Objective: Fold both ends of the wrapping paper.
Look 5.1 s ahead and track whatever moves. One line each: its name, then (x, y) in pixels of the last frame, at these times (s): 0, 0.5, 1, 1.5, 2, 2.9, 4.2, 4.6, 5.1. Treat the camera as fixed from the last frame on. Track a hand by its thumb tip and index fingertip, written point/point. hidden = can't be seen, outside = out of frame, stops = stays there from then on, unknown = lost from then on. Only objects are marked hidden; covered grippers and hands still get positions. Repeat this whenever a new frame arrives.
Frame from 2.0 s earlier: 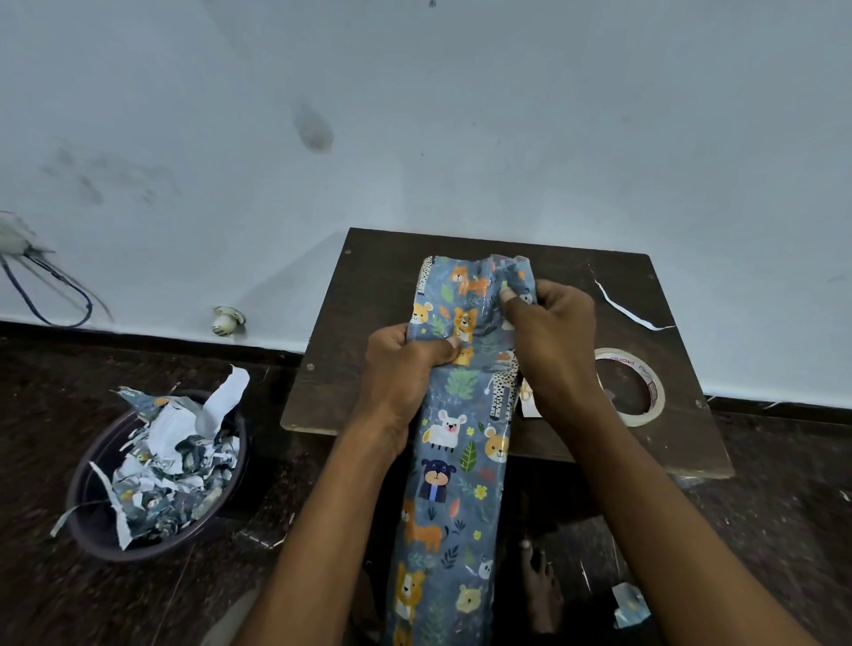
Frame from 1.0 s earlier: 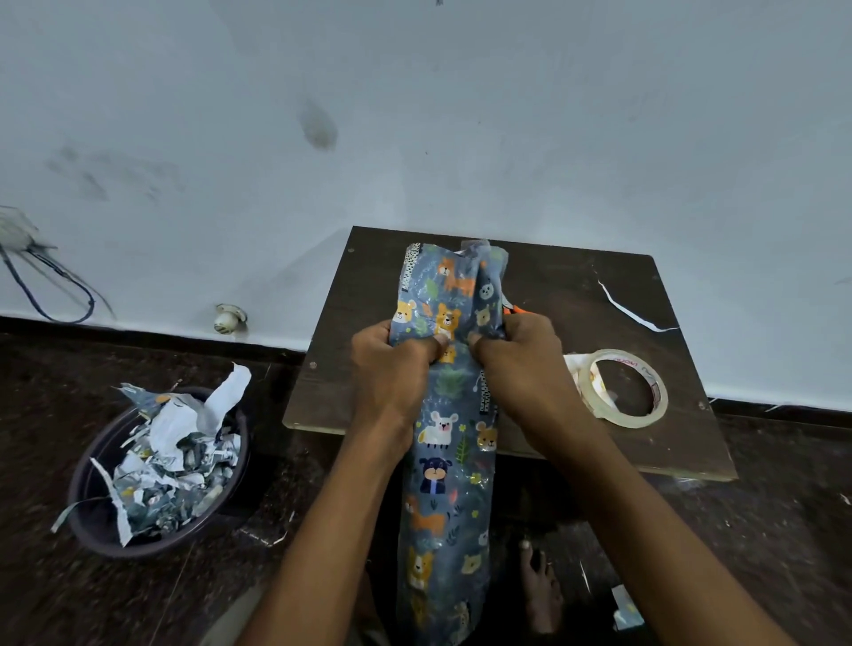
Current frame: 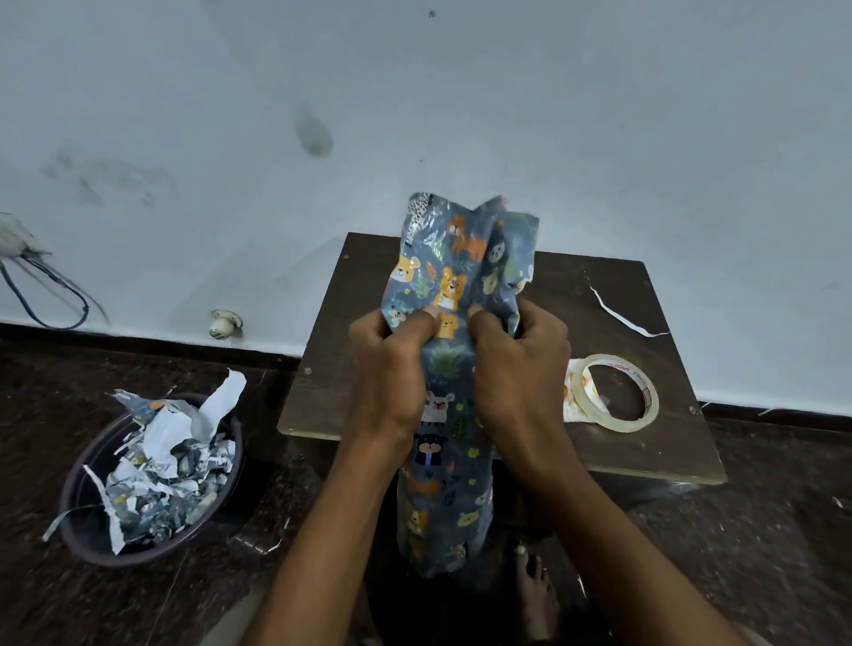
long gift in blue animal-print wrapping paper: (450, 393) (447, 360) (443, 410) (432, 412) (428, 415) (411, 427) (424, 422) (429, 429) (449, 454)
left hand: (432, 308)/(450, 314) (429, 244)/(445, 257) (435, 305)/(440, 316) (419, 317)/(431, 323) (412, 317)/(423, 322) (391, 320)/(403, 322) (421, 309)/(428, 298) (436, 306)/(439, 300) (468, 330)/(480, 336)
right hand: (482, 302)/(486, 341) (495, 256)/(504, 293) (485, 314)/(492, 301) (470, 319)/(463, 322) (455, 336)/(443, 330) (436, 376)/(401, 328) (454, 358)/(431, 341) (467, 331)/(464, 318) (453, 377)/(444, 354)

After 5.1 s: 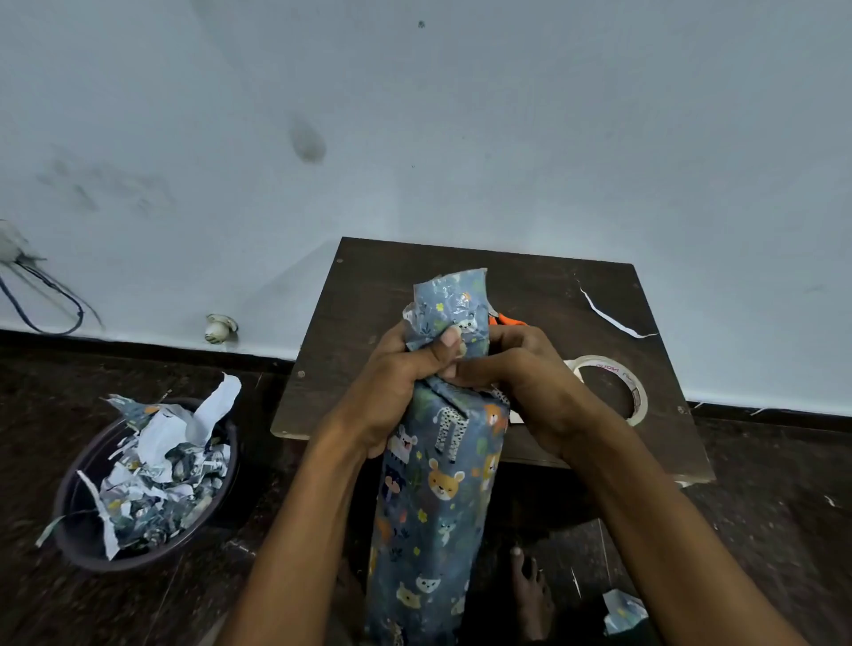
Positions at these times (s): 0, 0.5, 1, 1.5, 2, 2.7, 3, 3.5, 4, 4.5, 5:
long gift in blue animal-print wrapping paper: (439, 456) (445, 448) (437, 450) (430, 457) (425, 460) (409, 473) (410, 471) (395, 467) (382, 454) (369, 450) (391, 455)
left hand: (458, 333)/(469, 339) (487, 371)/(476, 332) (478, 354)/(475, 349) (451, 350)/(458, 344) (441, 335)/(456, 340) (421, 321)/(449, 345) (428, 326)/(455, 347) (406, 322)/(434, 339) (371, 305)/(407, 329) (371, 322)/(393, 345) (367, 308)/(402, 326)
right hand: (444, 380)/(435, 358) (484, 323)/(486, 334) (496, 317)/(495, 343) (490, 331)/(495, 323) (513, 314)/(545, 248) (505, 343)/(462, 329) (521, 353)/(469, 337) (521, 328)/(515, 278) (516, 298)/(501, 293) (516, 292)/(505, 294) (509, 284)/(495, 277)

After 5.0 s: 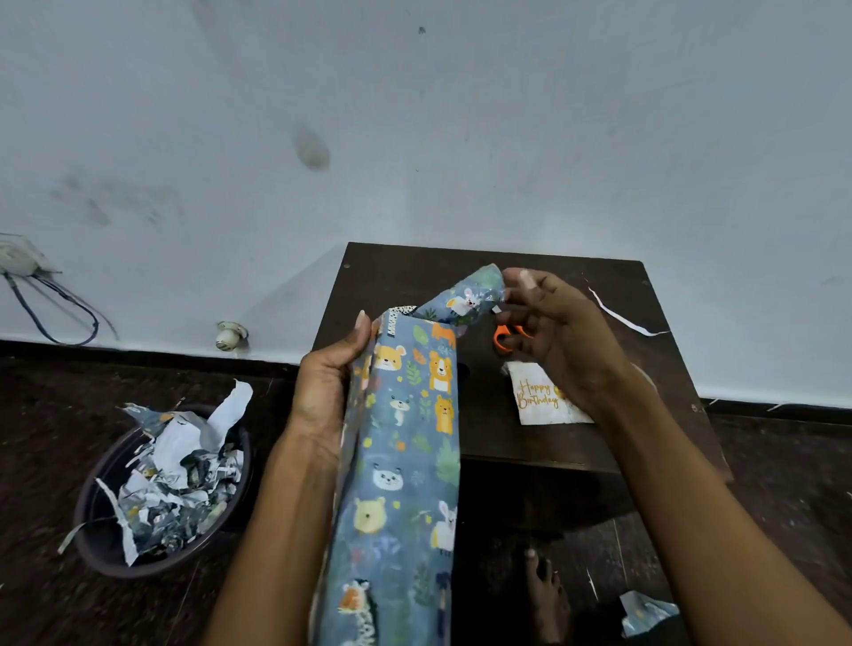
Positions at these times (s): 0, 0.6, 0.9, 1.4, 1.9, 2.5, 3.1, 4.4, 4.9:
long gift in blue animal-print wrapping paper: (402, 459) (418, 432) (448, 437) (469, 437) (466, 429) (466, 422) (465, 434) (449, 425) (454, 432)
left hand: (374, 313)/(409, 331) (438, 343)/(414, 308) (473, 346)/(464, 316) (454, 336)/(429, 320) (418, 329)/(376, 310) (503, 433)/(447, 327) (503, 448)/(479, 344) (472, 397)/(438, 321) (452, 351)/(429, 334)
right hand: (515, 285)/(501, 278) (449, 315)/(473, 317) (454, 320)/(467, 333) (436, 356)/(453, 326) (464, 319)/(471, 339) (526, 293)/(504, 295) (504, 291)/(525, 267) (579, 248)/(596, 254) (494, 313)/(522, 305)

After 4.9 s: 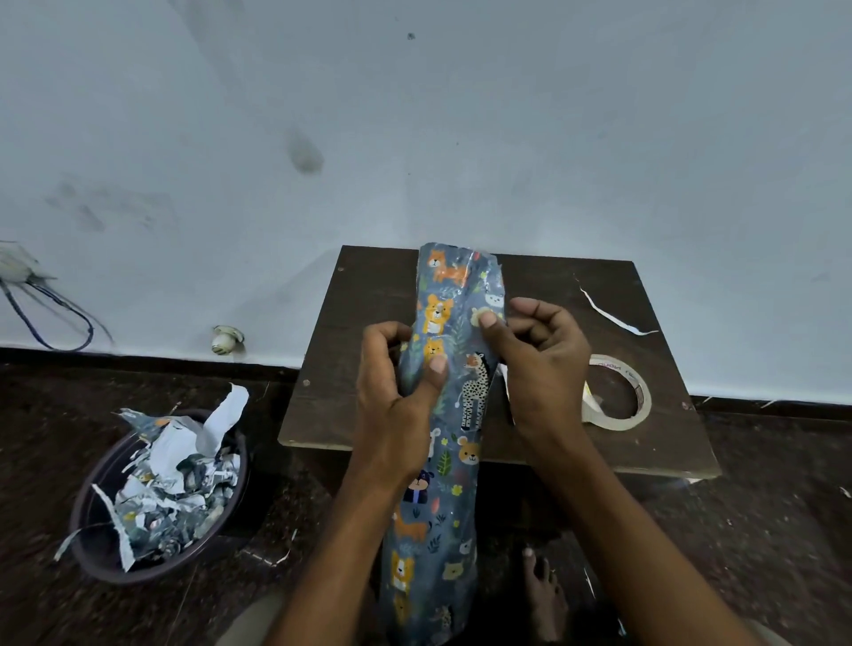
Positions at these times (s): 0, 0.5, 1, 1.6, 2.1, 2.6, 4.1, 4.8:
long gift in blue animal-print wrapping paper: (447, 433) (446, 439) (454, 447) (452, 449) (452, 452) (450, 447) (453, 458) (452, 456)
left hand: (444, 353)/(421, 337) (416, 335)/(416, 354) (446, 341)/(431, 364) (406, 335)/(407, 382) (388, 331)/(415, 366) (379, 324)/(407, 351) (414, 325)/(425, 345) (397, 317)/(407, 336)
right hand: (486, 315)/(513, 307) (451, 325)/(450, 336) (475, 310)/(470, 326) (470, 313)/(462, 314) (440, 333)/(460, 372) (454, 322)/(453, 345) (458, 322)/(473, 320) (452, 340)/(451, 346)

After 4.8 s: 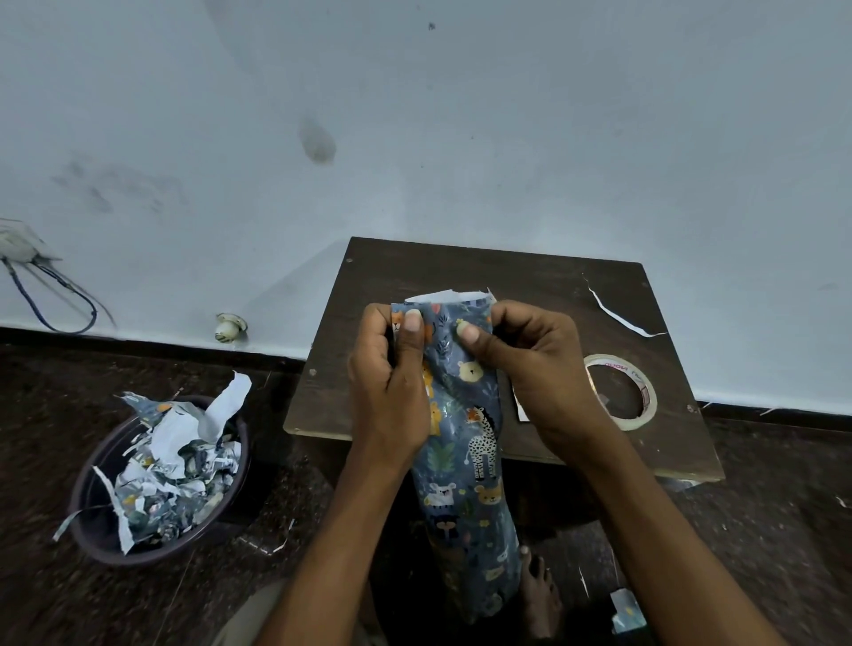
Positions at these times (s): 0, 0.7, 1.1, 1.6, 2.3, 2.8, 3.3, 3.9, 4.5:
long gift in blue animal-print wrapping paper: (461, 448) (462, 445) (458, 440) (458, 444) (458, 445) (460, 443) (459, 429) stops
left hand: (410, 307)/(418, 327) (412, 308)/(427, 324) (399, 309)/(413, 332) (411, 311)/(425, 331) (411, 307)/(421, 319) (424, 313)/(416, 309) (421, 310)/(422, 320) (425, 331)/(403, 353) (429, 323)/(415, 344)
right hand: (463, 332)/(463, 338) (469, 324)/(498, 304) (460, 342)/(499, 368) (483, 318)/(504, 274) (470, 319)/(498, 278) (452, 355)/(449, 358) (449, 356)/(454, 342) (461, 346)/(488, 349) (470, 338)/(488, 338)

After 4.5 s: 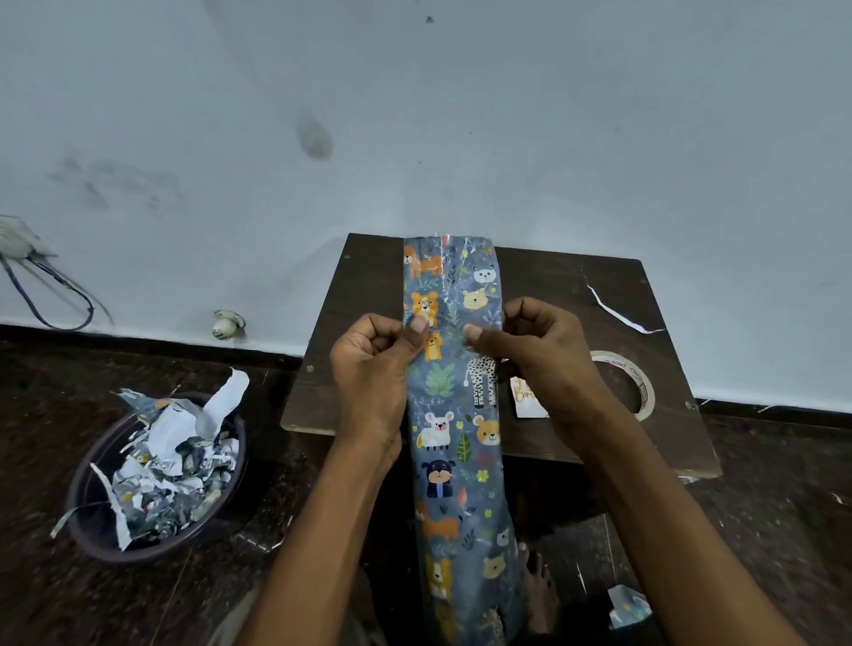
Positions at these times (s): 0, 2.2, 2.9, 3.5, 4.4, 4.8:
long gift in blue animal-print wrapping paper: (457, 426) (466, 439) (475, 443) (481, 445) (475, 435) (472, 430)
left hand: (427, 320)/(412, 341) (439, 345)/(468, 363) (505, 399)/(484, 359) (513, 405)/(486, 338) (484, 372)/(473, 312) (465, 356)/(458, 304)
right hand: (468, 334)/(486, 334) (471, 338)/(460, 323) (517, 290)/(544, 262) (561, 261)/(572, 281) (586, 239)/(583, 240) (510, 287)/(505, 291)

